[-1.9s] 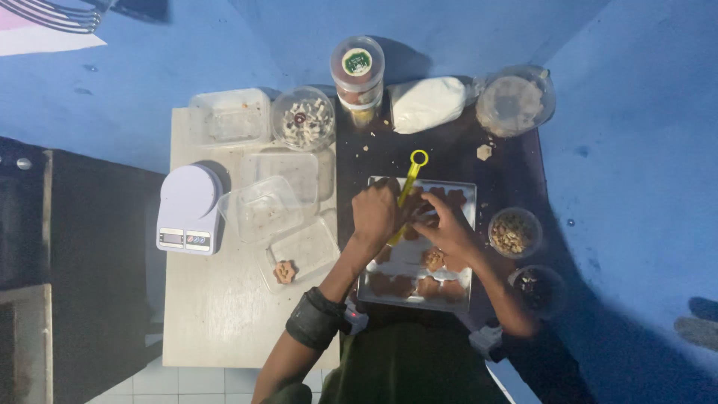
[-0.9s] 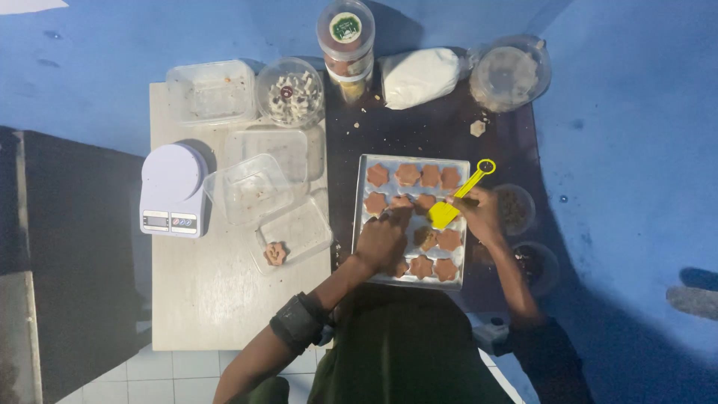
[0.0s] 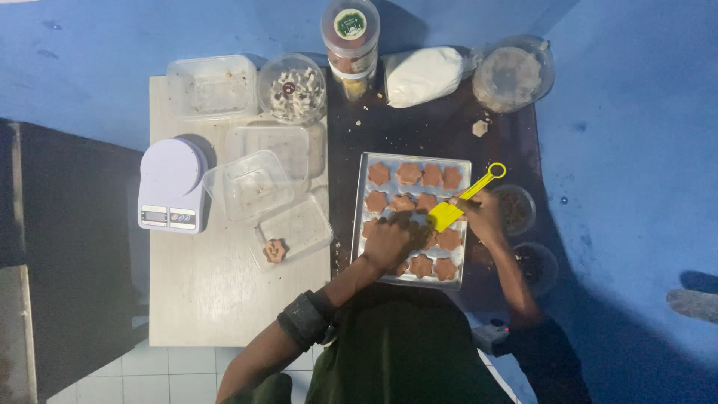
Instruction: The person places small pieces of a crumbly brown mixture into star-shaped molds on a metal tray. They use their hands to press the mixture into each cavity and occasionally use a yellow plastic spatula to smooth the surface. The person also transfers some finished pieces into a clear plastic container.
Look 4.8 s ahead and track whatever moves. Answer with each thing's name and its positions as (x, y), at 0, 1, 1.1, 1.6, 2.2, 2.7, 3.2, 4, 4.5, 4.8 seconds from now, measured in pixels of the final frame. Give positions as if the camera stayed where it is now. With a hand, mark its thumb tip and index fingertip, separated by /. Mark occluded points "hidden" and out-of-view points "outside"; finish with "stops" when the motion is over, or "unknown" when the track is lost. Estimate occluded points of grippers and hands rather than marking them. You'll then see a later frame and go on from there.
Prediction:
yellow plastic spatula: (463, 199) (452, 201) (453, 198) (434, 177) (330, 185) (293, 201) (293, 199) (275, 218) (259, 227) (266, 220)
star cookie covered with nuts: (427, 238) (423, 228) (424, 226) (401, 205) (311, 218) (272, 227) (265, 226) (252, 237) stops
left hand: (412, 243)/(410, 230) (401, 232)/(406, 210) (397, 235)/(414, 211) (371, 214)/(368, 193) (279, 242)/(271, 224) (248, 263)/(236, 247) (258, 259)/(250, 243) (239, 266)/(224, 243) (241, 262)/(227, 243) (245, 259)/(225, 240)
right hand: (454, 202)/(455, 197) (437, 207)/(443, 199) (440, 204)/(443, 197) (425, 179)/(428, 172) (324, 187)/(328, 181) (282, 203)/(291, 191) (287, 203)/(289, 199) (269, 221)/(270, 218) (252, 228)/(253, 225) (259, 221)/(260, 216)

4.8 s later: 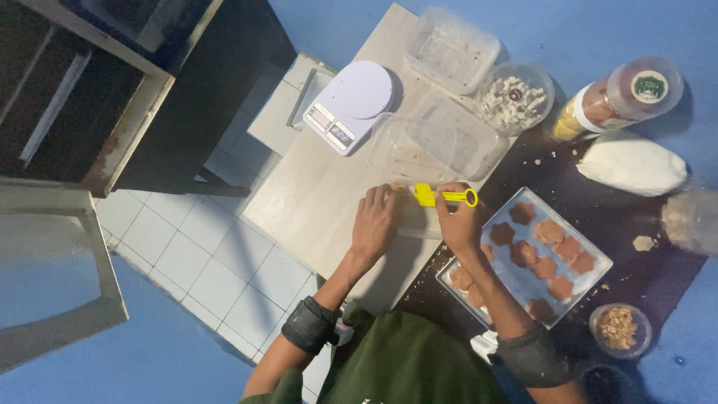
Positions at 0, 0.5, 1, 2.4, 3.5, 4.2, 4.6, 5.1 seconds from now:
yellow plastic spatula: (444, 196) (514, 214) (576, 282) (556, 284) stops
left hand: (396, 214)/(396, 189) (442, 213)/(451, 192) (544, 249)/(562, 232) (543, 284)/(565, 269) (534, 296)/(559, 284) (522, 296)/(547, 286) (528, 299)/(547, 287) (523, 302)/(546, 290)
right hand: (438, 194)/(442, 191) (509, 212)/(514, 208) (582, 280)/(639, 274) (604, 329)/(612, 321) (612, 320)/(612, 317) (554, 319)/(552, 316) (557, 320)/(558, 313) (549, 319)/(549, 317)

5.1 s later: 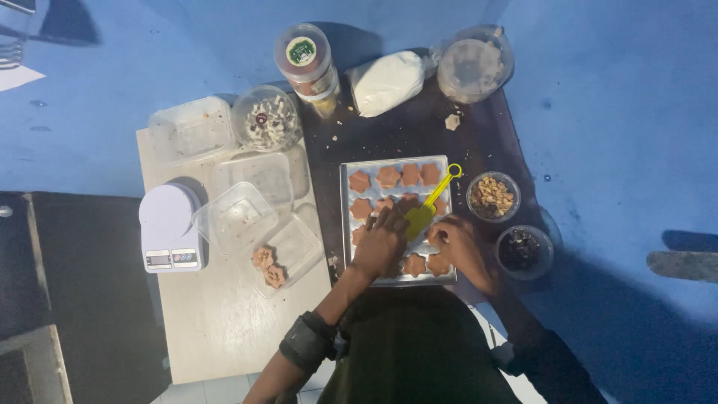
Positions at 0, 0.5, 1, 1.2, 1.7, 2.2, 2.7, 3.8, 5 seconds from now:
left hand: (398, 248)/(404, 224) (399, 245)/(404, 224) (400, 241)/(411, 213) (415, 220)/(424, 206) (435, 216)/(442, 202) (434, 219)/(439, 198) (432, 222)/(442, 199) (428, 227)/(440, 200) (427, 235)/(429, 222)
right hand: (435, 237)/(433, 236) (431, 236)/(429, 233) (470, 209)/(471, 200) (485, 205)/(487, 196) (473, 204)/(476, 195) (471, 202)/(476, 193) (474, 205)/(478, 198) (451, 225)/(451, 220) (439, 235)/(442, 222)

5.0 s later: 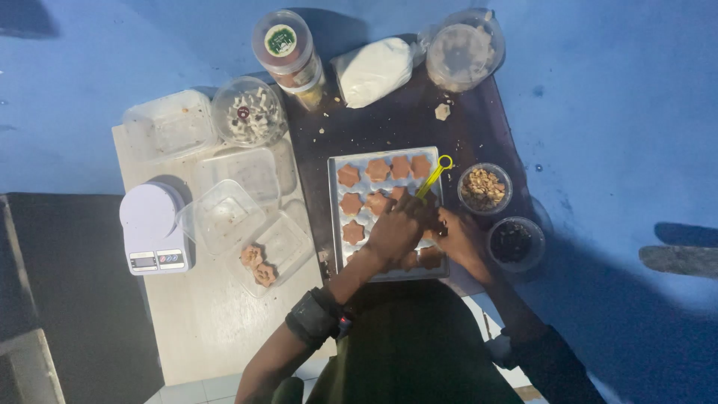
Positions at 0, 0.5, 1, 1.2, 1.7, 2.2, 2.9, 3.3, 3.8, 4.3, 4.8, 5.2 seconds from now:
left hand: (416, 231)/(418, 218) (413, 236)/(426, 217) (410, 233)/(422, 208) (416, 231)/(424, 206) (413, 237)/(433, 225) (420, 232)/(433, 225) (414, 235)/(433, 224) (410, 238)/(420, 217) (411, 234)/(422, 219) (413, 234)/(423, 223) (407, 243)/(423, 217) (418, 229)/(432, 218)
right hand: (429, 230)/(432, 218) (433, 232)/(434, 212) (435, 227)/(435, 203) (456, 208)/(459, 197) (462, 189)/(464, 180) (460, 191)/(463, 186) (440, 217)/(434, 209) (433, 226)/(431, 221) (434, 226)/(432, 220) (435, 229)/(430, 220) (439, 221)/(436, 212) (463, 194)/(464, 181)

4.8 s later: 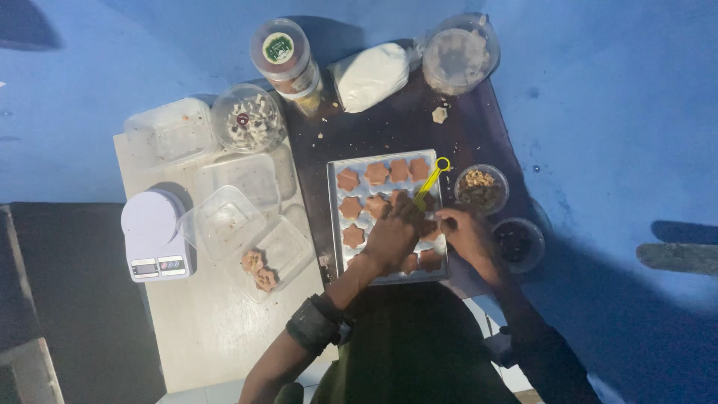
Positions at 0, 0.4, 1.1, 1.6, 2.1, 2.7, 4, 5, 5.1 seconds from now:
left hand: (409, 246)/(426, 221) (420, 232)/(434, 222) (409, 233)/(419, 206) (407, 236)/(419, 209) (407, 236)/(417, 207) (412, 237)/(419, 212) (406, 240)/(416, 222) stops
right hand: (441, 225)/(438, 215) (465, 198)/(467, 185) (462, 193)/(464, 185) (457, 198)/(458, 187) (460, 203)/(464, 197) (461, 221)/(456, 198) (428, 242)/(425, 233) stops

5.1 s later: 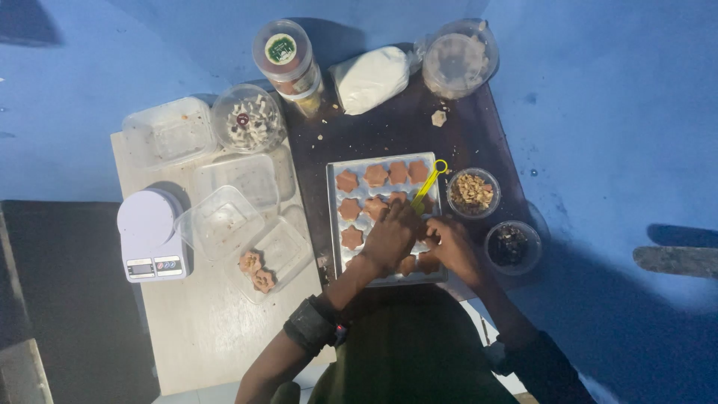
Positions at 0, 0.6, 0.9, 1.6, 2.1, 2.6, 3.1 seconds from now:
brown star cookie: (430, 236) (430, 236) (425, 233) (426, 234) (423, 237) (421, 236) (415, 238)
left hand: (407, 240)/(413, 221) (405, 239)/(415, 219) (402, 237)/(414, 219) (401, 237)/(413, 214) (401, 235)/(412, 215) (398, 231)/(409, 207) (414, 232)/(413, 204)
right hand: (424, 240)/(427, 232) (430, 232)/(429, 218) (423, 257)/(424, 230) (433, 243)/(427, 218) (426, 249)/(424, 224) (420, 249)/(417, 223) (421, 248)/(414, 223)

